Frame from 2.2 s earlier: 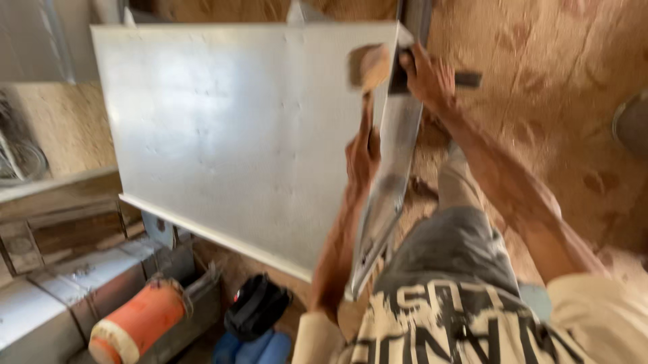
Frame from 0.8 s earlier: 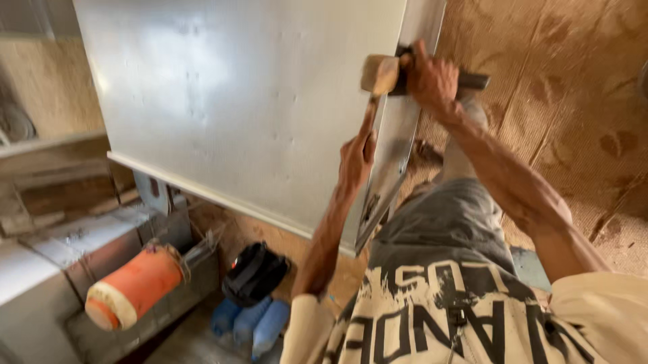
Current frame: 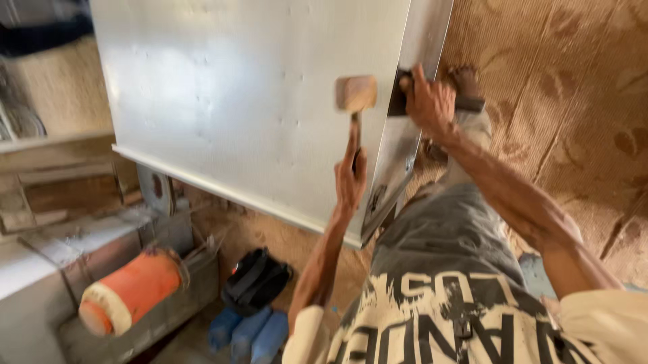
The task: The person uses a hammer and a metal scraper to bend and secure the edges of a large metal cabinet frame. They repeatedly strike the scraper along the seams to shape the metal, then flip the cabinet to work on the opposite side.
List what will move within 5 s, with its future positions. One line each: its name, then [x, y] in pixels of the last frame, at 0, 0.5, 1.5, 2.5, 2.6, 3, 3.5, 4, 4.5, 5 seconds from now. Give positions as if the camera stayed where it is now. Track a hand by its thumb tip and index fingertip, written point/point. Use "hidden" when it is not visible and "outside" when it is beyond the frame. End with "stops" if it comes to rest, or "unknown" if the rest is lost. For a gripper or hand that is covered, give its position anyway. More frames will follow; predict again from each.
wooden mallet: [355, 104] [350, 129] [338, 177] [327, 223] [354, 217] [325, 230] [337, 231] [342, 226] [338, 159] outside
dark metal scraper: [430, 99] [424, 128] [411, 167] [402, 203] [402, 208] [398, 215] [399, 215] [399, 187] [457, 68] outside
left hand: [364, 152]/[349, 128] [362, 176]/[349, 157] [351, 216]/[338, 203] [341, 256]/[327, 246] [356, 248]/[348, 230] [339, 263]/[324, 250] [344, 266]/[335, 254] [343, 260]/[335, 242] [356, 200]/[336, 175] [387, 25]/outside
right hand: [405, 79]/[416, 68] [400, 113]/[409, 106] [388, 150]/[397, 147] [378, 189]/[390, 183] [378, 192]/[390, 187] [375, 200]/[387, 192] [377, 200]/[388, 192] [401, 177]/[412, 173] [458, 54]/[461, 51] outside

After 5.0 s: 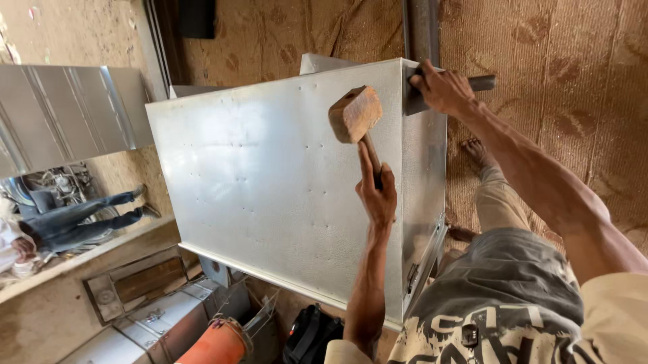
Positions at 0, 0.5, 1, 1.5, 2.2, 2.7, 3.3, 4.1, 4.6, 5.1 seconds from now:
wooden mallet: [358, 124] [362, 88] [349, 117] [367, 140] [379, 173] [383, 193] [369, 237] [387, 264] [387, 287] [386, 306]
dark metal scraper: [443, 88] [441, 88] [438, 95] [441, 111] [439, 148] [437, 166] [435, 202] [435, 244] [433, 267] [433, 283]
left hand: [383, 162]/[357, 141] [383, 131]/[362, 113] [388, 138]/[373, 114] [389, 161]/[374, 138] [388, 197]/[373, 177] [394, 227]/[380, 208] [385, 264]/[367, 254] [395, 295]/[382, 280] [400, 316]/[386, 300] [400, 333]/[385, 320]
right hand: [417, 78]/[425, 71] [411, 73]/[420, 77] [410, 82]/[417, 81] [414, 98]/[420, 98] [412, 137]/[420, 133] [412, 154]/[419, 148] [411, 192]/[420, 185] [409, 236]/[417, 224] [408, 256]/[417, 248] [408, 273]/[419, 256]

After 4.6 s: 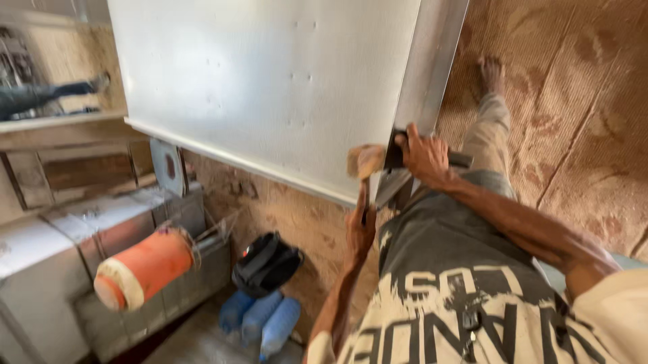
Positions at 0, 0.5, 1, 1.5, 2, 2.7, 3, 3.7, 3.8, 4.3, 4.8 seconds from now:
wooden mallet: [366, 171] [360, 195] [316, 192] [310, 204] [281, 90] outside outside outside outside outside outside
dark metal scraper: [423, 154] [417, 176] [442, 160] [496, 67] outside outside outside outside outside outside outside
left hand: [374, 205]/[362, 183] [369, 226]/[356, 208] [347, 204]/[330, 199] [338, 209]/[317, 218] [312, 92]/[284, 93] outside outside outside outside outside outside
right hand: [397, 136]/[409, 132] [392, 159]/[407, 147] [423, 136]/[433, 138] [474, 52]/[477, 52] outside outside outside outside outside outside outside

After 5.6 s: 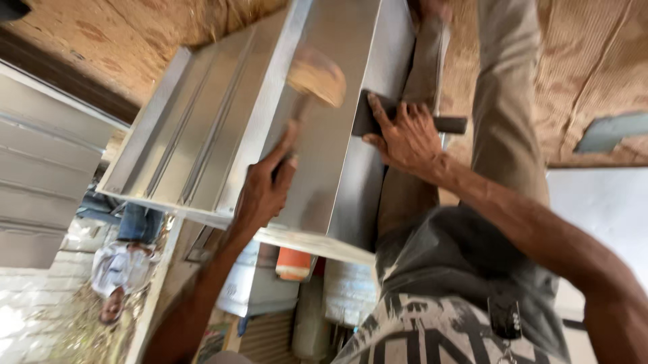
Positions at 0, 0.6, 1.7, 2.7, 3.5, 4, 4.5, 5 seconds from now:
wooden mallet: [312, 89] [280, 22] [342, 8] outside outside outside outside outside
dark metal scraper: [400, 119] [405, 86] [412, 29] hidden outside outside outside [413, 4]
left hand: [296, 162]/[287, 122] [300, 123]/[286, 81] [322, 68]/[316, 28] [334, 30]/outside [342, 3]/outside outside outside [332, 33]/outside
right hand: [364, 137]/[373, 93] [372, 104]/[381, 64] [373, 46]/[378, 4] unknown

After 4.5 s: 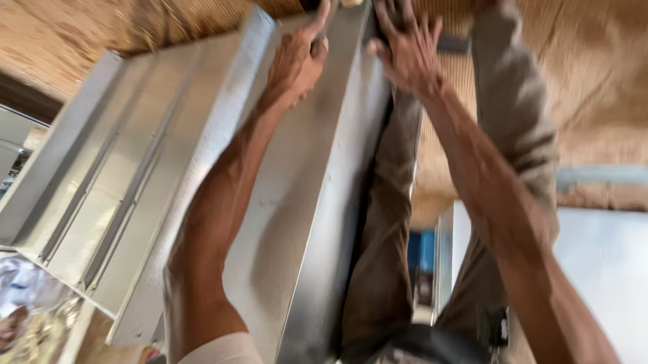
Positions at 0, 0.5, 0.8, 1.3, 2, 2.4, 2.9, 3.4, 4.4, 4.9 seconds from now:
wooden mallet: [346, 3] [304, 11] [305, 64] [280, 173] [231, 344] outside [168, 301] [242, 320] [217, 359] outside
dark metal scraper: [417, 36] [397, 78] [391, 101] [371, 173] [328, 302] [328, 297] outside outside [261, 309] [330, 299]
left hand: [318, 38]/outside [298, 101]/[289, 49] [283, 147]/[278, 97] [246, 247]/[236, 197] outside outside [257, 326]/[269, 308] [295, 360]/[317, 334] [124, 359]/[113, 329] outside/[178, 351]
right hand: [350, 36]/outside [350, 80]/[358, 26] [347, 105]/[356, 55] [334, 181]/[343, 136] [297, 320]/[303, 265] [317, 340]/[323, 265] outside/[242, 282] unknown

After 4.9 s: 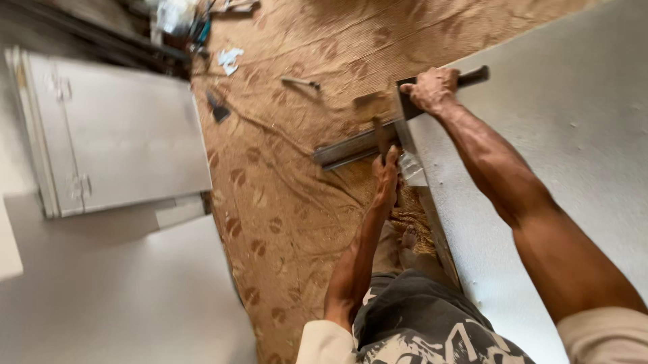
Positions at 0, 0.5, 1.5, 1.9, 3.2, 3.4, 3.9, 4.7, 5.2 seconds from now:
wooden mallet: [375, 113] [361, 128] hidden hidden hidden hidden hidden hidden hidden
dark metal scraper: [437, 88] [450, 93] [441, 92] [445, 108] [457, 155] [461, 160] [467, 171] [480, 204] [489, 217]
left hand: [389, 142]/[396, 154] [377, 153]/[386, 163] unknown
right hand: [394, 87]/[425, 93] [410, 93]/[442, 99] [407, 94]/[435, 96] [411, 109]/[439, 111] [425, 155]/[454, 157] [428, 159]/[457, 161] [436, 170]/[465, 169] [451, 202]/[473, 203] [453, 212]/[481, 218]

